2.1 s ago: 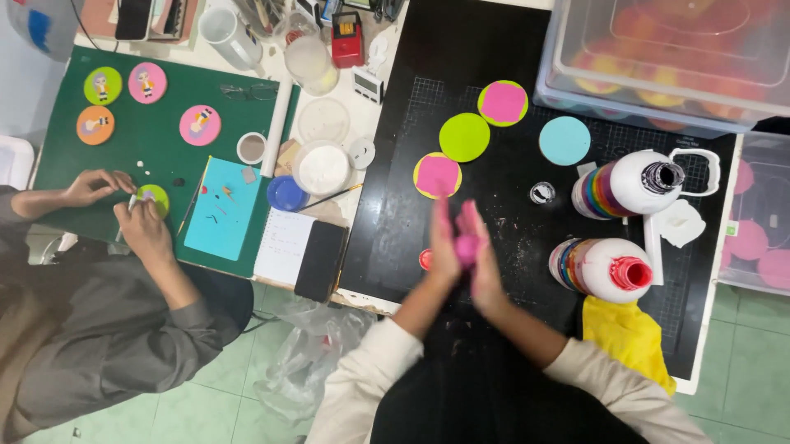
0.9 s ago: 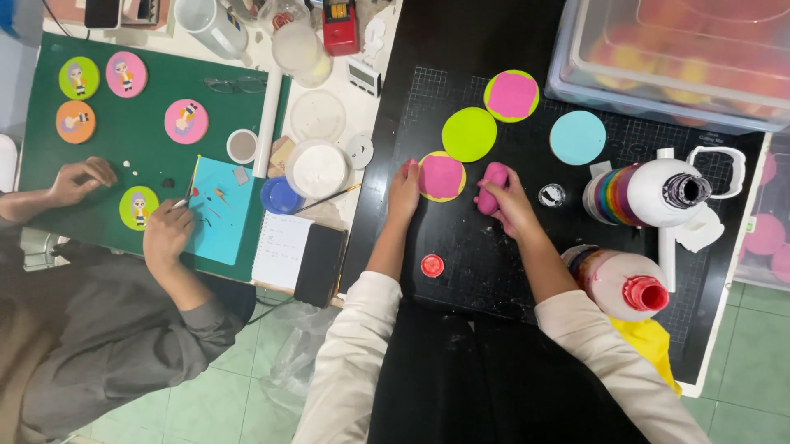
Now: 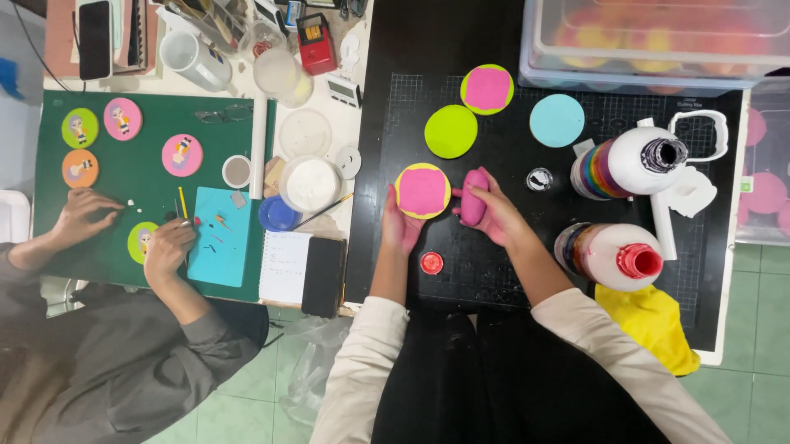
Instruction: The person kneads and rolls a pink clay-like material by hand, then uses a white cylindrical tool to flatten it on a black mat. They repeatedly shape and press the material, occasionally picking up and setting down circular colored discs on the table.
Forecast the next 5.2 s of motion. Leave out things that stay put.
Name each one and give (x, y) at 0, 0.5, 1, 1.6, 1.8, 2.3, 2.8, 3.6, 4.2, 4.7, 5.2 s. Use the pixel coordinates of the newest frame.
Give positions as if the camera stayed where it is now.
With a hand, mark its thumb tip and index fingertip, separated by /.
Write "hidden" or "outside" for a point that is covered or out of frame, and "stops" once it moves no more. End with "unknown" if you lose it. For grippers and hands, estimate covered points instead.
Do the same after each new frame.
pink clay lump: (474, 197) (533, 281) (553, 340) (534, 348) (524, 347) (453, 302) (449, 308) (461, 326) (490, 300) (500, 250) (487, 282)
yellow disc with pink patch: (422, 191) (447, 278) (454, 331) (434, 340) (436, 356) (385, 310) (383, 315) (392, 325) (386, 301) (419, 196) (428, 191)
left hand: (390, 178)/(415, 175) (394, 282)/(440, 244) (390, 350)/(449, 284) (376, 293)/(422, 252) (366, 310)/(417, 260) (333, 334)/(377, 281) (329, 336)/(374, 288) (334, 344)/(376, 300) (336, 317)/(370, 280) (395, 197)/(406, 191) (494, 299)/(493, 262)
right hand: (466, 186)/(478, 168) (539, 283)/(505, 236) (584, 366)/(538, 265) (543, 383)/(563, 248) (535, 385)/(555, 250) (465, 302)/(442, 242) (457, 310)/(438, 251) (469, 337)/(453, 259) (524, 258)/(471, 249) (495, 266)/(506, 219) (480, 304)/(482, 271)

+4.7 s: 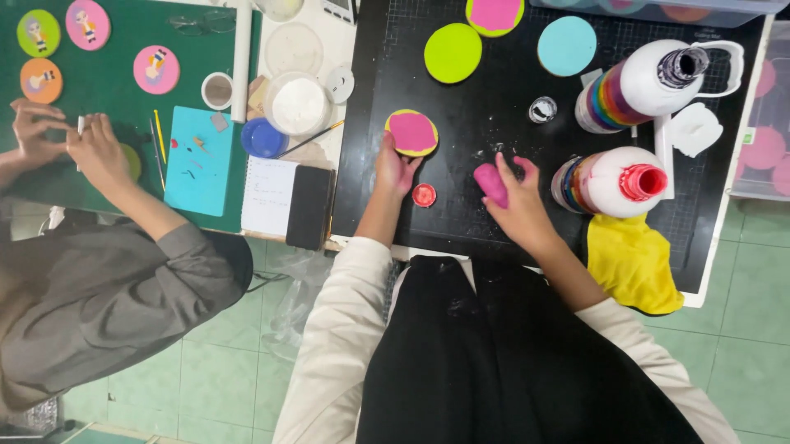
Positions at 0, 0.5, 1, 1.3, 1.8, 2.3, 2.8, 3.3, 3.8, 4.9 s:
pink clay lump: (491, 184) (476, 211) (447, 243) (439, 252) (381, 172) (381, 173) (369, 181) stops
smaller pink clay piece: hidden hidden hidden hidden (511, 193) (492, 197) (452, 196) hidden hidden (492, 203)
left hand: (386, 131)/(398, 128) (482, 229)/(483, 195) (457, 252)/(465, 243) (439, 261)/(446, 257) (397, 180)/(376, 163) (394, 181)/(372, 145) (439, 169)/(453, 185) (472, 187)/(512, 156) (486, 201)/(509, 168) (458, 157)/(443, 136)
right hand: (485, 202)/(500, 153) (468, 234)/(472, 200) (455, 255)/(449, 230) (456, 265)/(451, 245) (512, 223)/(518, 175) (499, 217)/(500, 188) (449, 264)/(452, 214) (491, 264)/(490, 195) (466, 287)/(462, 223) (518, 133)/(506, 116)

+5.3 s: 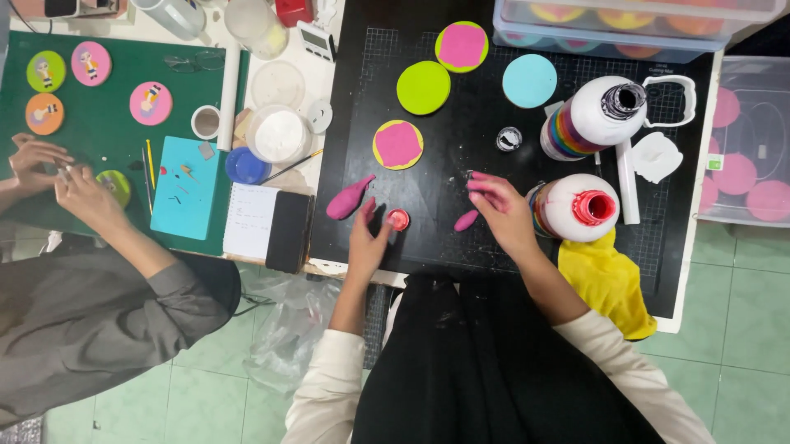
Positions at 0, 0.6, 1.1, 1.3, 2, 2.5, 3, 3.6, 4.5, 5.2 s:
smaller pink clay piece: (467, 221) (467, 221) (467, 221) (467, 221) (467, 221) (467, 221) (467, 221) (472, 220) (449, 210) (449, 210)
red-stained white bottle cap: (397, 220) (399, 216) (405, 215) (431, 207) (625, 226) (596, 206) (588, 189) (607, 174) stops
white rolling pin: (626, 163) (626, 163) (626, 163) (626, 163) (626, 163) (626, 163) (626, 163) (625, 148) (451, 214) (456, 212)
white bottle with red-stained neck: (571, 207) (571, 207) (571, 207) (571, 207) (593, 211) (569, 207) (569, 191) (577, 180) stops
left hand: (396, 219)/(374, 198) (411, 231)/(392, 186) (413, 227)/(395, 192) (435, 220)/(426, 185) (617, 254)/(638, 204) (575, 255)/(555, 165) (576, 233)/(555, 148) (475, 232)/(480, 200) (414, 203)/(421, 190) (437, 172)/(440, 143)
right hand: (469, 197)/(470, 183) (502, 257)/(487, 243) (492, 269)/(485, 240) (512, 270)/(509, 237) (646, 241)/(642, 204) (588, 223)/(593, 175) (578, 186)/(615, 145) (607, 190)/(625, 152) (490, 219)/(490, 200) (484, 198)/(486, 182)

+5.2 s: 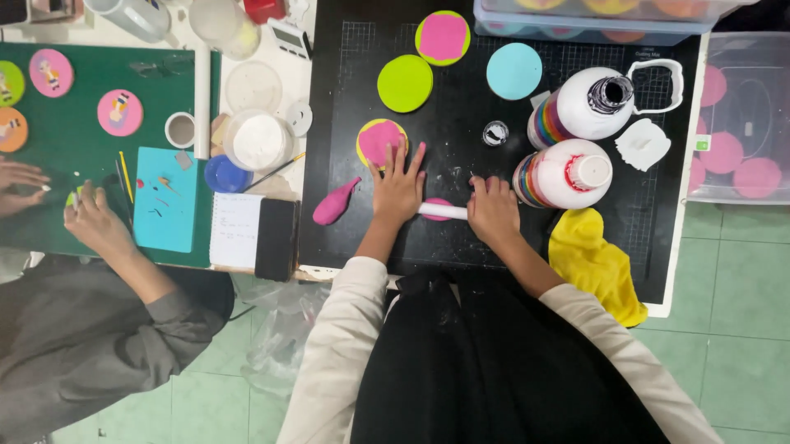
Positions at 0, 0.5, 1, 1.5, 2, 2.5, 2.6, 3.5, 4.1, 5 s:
white rolling pin: (444, 212) (441, 222) (451, 240) (449, 263) (448, 224) (440, 199) (441, 195) (450, 177) (473, 174) (475, 204)
left hand: (423, 173)/(425, 143) (434, 203)/(436, 178) (439, 216)/(441, 209) (431, 212)/(431, 195) (415, 211)/(410, 184) (411, 181)/(413, 154) (410, 176)/(412, 150) (417, 186)/(423, 166) (420, 192)/(415, 175) (431, 199)/(427, 198)
right hand: (473, 196)/(474, 180) (461, 210)/(466, 194) (476, 244)/(466, 232) (484, 262)/(477, 243) (471, 228)/(464, 206) (465, 193)/(466, 164) (464, 185)/(467, 155) (458, 192)/(439, 164) (483, 204)/(481, 173) (443, 216)/(447, 173)

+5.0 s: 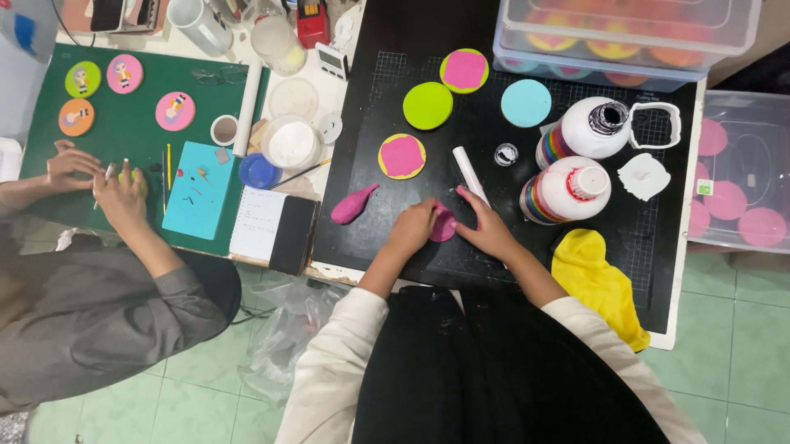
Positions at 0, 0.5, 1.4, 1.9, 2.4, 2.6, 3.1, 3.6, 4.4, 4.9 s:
smaller pink clay piece: (442, 224) (435, 241) (487, 231) (474, 236) (486, 228) (505, 228) (520, 248) (515, 259) (502, 267) (497, 273)
yellow disc with pink patch: (401, 157) (401, 157) (408, 163) (423, 222) (437, 225) (448, 222) (452, 250) (445, 260) (431, 267) (423, 273)
left hand: (441, 213)/(437, 212) (419, 186)/(430, 168) (426, 178)/(398, 136) (430, 215)/(383, 190) (409, 215)/(419, 211) (411, 212)/(426, 206) (406, 237)/(426, 226) (396, 251)/(419, 241) (381, 260)/(404, 247) (370, 265)/(394, 253)
right hand: (450, 228)/(457, 189) (462, 228)/(437, 219) (531, 214)/(501, 210) (511, 219)/(488, 218) (528, 207)/(498, 207) (555, 201)/(519, 201) (577, 227)/(532, 219) (573, 245)/(528, 234) (557, 263)/(515, 241) (555, 271)/(509, 248)

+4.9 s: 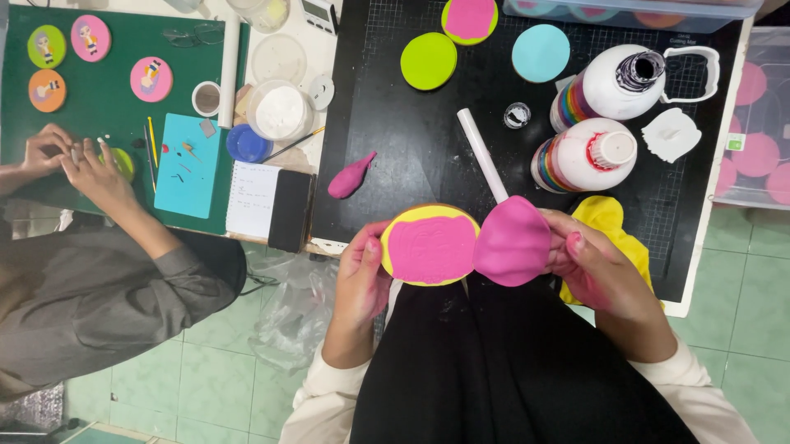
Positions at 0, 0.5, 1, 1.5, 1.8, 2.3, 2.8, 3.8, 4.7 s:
smaller pink clay piece: (511, 242) (506, 239) (489, 229) (383, 200) (349, 185) (336, 172) (308, 164) (318, 158) (320, 158)
yellow disc with pink patch: (431, 245) (425, 244) (411, 233) (340, 196) (314, 182) (306, 161) (286, 155) (288, 152) (290, 149)
left hand: (372, 238)/(398, 223) (366, 234)/(393, 221) (352, 221)/(380, 210) (300, 180)/(328, 176) (262, 166)/(306, 153) (249, 145)/(296, 131) (229, 144)/(275, 127) (230, 138)/(277, 123) (233, 133)/(282, 120)
right hand: (578, 240)/(526, 214) (575, 239)/(521, 212) (549, 224)/(509, 199) (403, 201)/(391, 173) (358, 185)/(357, 157) (349, 168)/(349, 147) (320, 156)/(319, 135) (329, 153)/(330, 131) (332, 152)/(333, 131)

